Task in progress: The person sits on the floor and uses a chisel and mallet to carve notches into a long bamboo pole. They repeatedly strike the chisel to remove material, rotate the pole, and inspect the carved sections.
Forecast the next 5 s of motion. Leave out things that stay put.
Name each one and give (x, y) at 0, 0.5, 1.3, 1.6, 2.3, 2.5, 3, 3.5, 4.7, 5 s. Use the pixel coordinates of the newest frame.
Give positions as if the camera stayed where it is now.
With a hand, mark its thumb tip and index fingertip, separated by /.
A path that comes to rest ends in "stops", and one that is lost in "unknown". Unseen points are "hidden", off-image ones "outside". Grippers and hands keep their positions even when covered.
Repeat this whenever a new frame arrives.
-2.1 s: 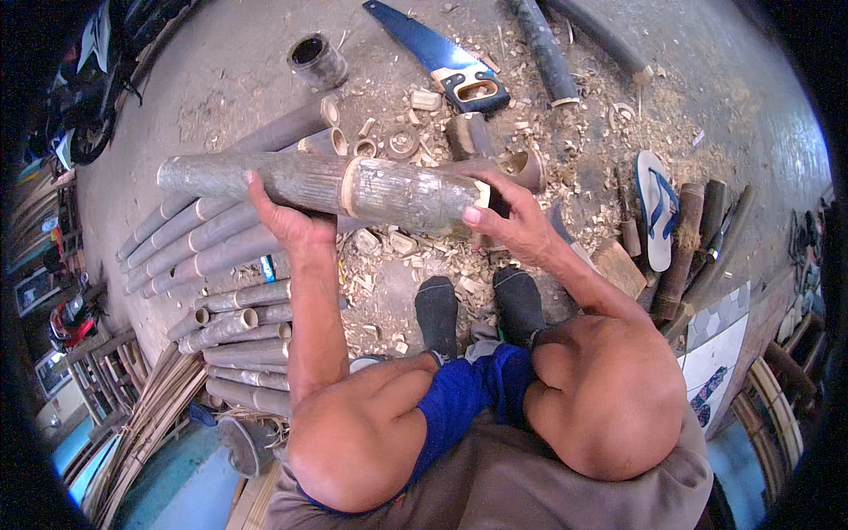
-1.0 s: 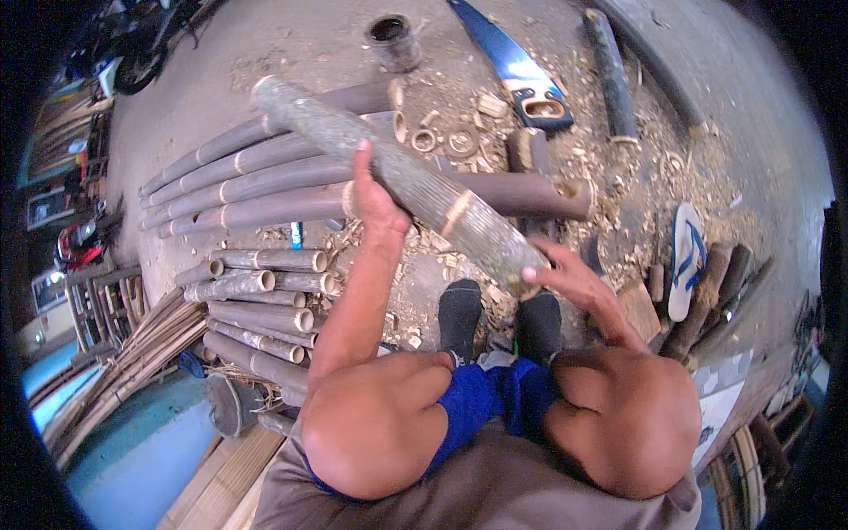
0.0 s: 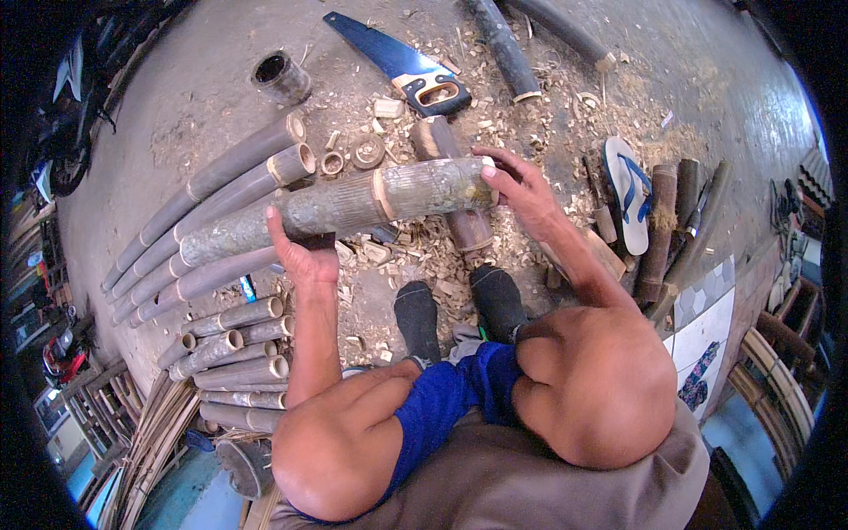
short mottled green bamboo section: (342, 205) (345, 204) (301, 221) (289, 206) (612, 110) (616, 102) (604, 96) (608, 111) stops
long notched reddish-brown bamboo pole: (252, 261) (252, 261) (252, 261) (252, 261) (272, 246) (274, 244) (265, 254) (235, 270) (210, 287) (190, 291)
left hand: (271, 209)/(287, 195) (276, 212)/(294, 197) (309, 209)/(318, 198) (346, 205)/(348, 190) (341, 202)/(348, 194) (339, 203)/(345, 196) (344, 209)/(345, 202) (383, 211)/(377, 205) (264, 253)/(274, 266) (238, 233)/(217, 255)
right hand: (485, 171)/(474, 158) (492, 168)/(477, 156) (452, 207)/(443, 188) (498, 353)/(462, 330) (555, 135)/(563, 119) (550, 128)/(560, 114) (537, 122)/(550, 104) (499, 149)/(505, 128) (442, 243)/(443, 216) (475, 233)/(476, 217)

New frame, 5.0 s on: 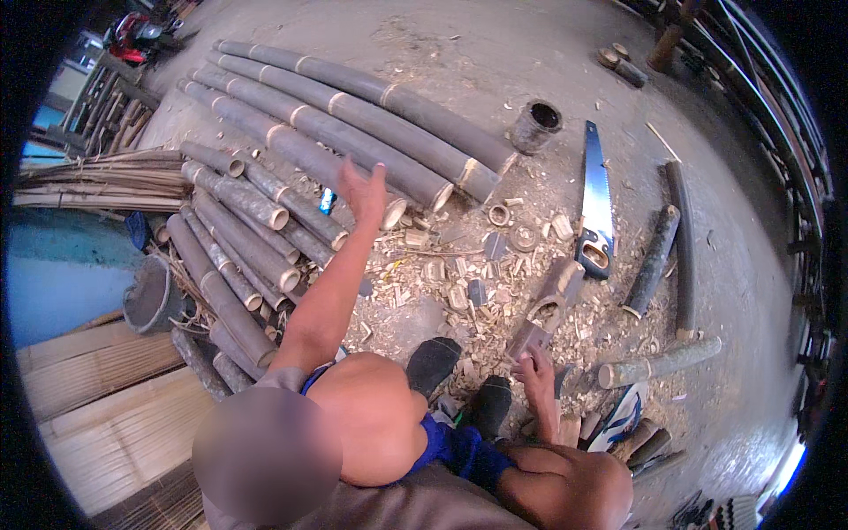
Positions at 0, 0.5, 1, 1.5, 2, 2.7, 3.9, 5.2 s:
long notched reddish-brown bamboo pole: (289, 146) (269, 157) stops
long dark grey bamboo pole: (325, 130) (325, 130) (325, 130) (310, 128) (309, 129) (316, 131) (343, 173) (364, 174)
left hand: (384, 167)/(348, 157) (476, 204)/(474, 163) (440, 213)/(454, 175) (440, 208)/(441, 190) (437, 195)/(425, 182) (410, 163)/(357, 157) (439, 259)/(467, 267) (408, 201)/(429, 203)
right hand: (523, 355)/(528, 344) (512, 365)/(521, 350) (517, 358)/(523, 342) (516, 358)/(524, 344) (516, 357)/(523, 343) (519, 360)/(524, 347) (523, 362)/(533, 319) (608, 344)/(589, 350)

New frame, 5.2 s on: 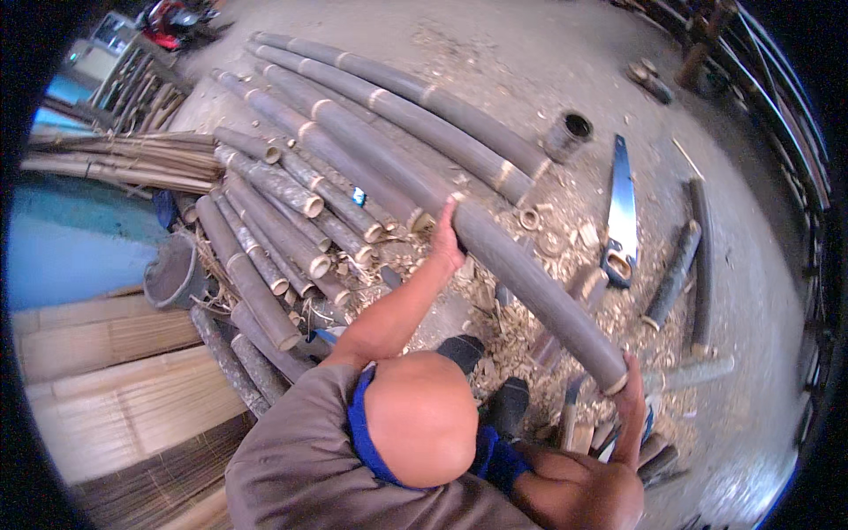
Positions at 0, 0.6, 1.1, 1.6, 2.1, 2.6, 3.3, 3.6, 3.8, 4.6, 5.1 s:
long dark grey bamboo pole: (404, 170) (390, 169) (382, 165) (387, 173) (389, 176) (382, 170) (376, 166) (376, 167) (377, 166) (414, 183) (409, 181)
left hand: (448, 198)/(466, 203) (460, 211)/(461, 215) (454, 214)/(466, 222) (452, 215)/(464, 223) (460, 233)/(477, 237) (486, 240)/(487, 251) (493, 259)/(497, 262) (492, 257)/(496, 261) (494, 255)/(498, 261) (506, 256)/(497, 261) (495, 233)/(485, 233)
right hand: (629, 354)/(610, 359) (583, 378)/(605, 345) (578, 379)/(591, 350) (567, 375)/(592, 332) (551, 358)/(568, 323) (545, 359)/(572, 313) (542, 333)/(545, 318) (535, 344)/(551, 313) (535, 345)/(556, 308) (583, 349)/(614, 324) (585, 350)/(617, 331)

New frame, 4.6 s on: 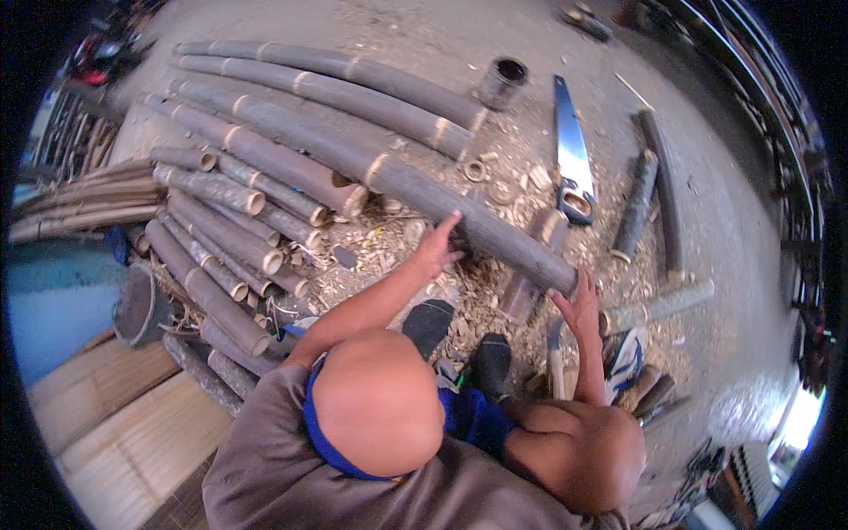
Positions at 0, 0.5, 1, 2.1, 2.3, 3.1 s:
long dark grey bamboo pole: (351, 156) (345, 155) (327, 145) stops
left hand: (457, 212)/(450, 219) (442, 191)/(434, 193) stops

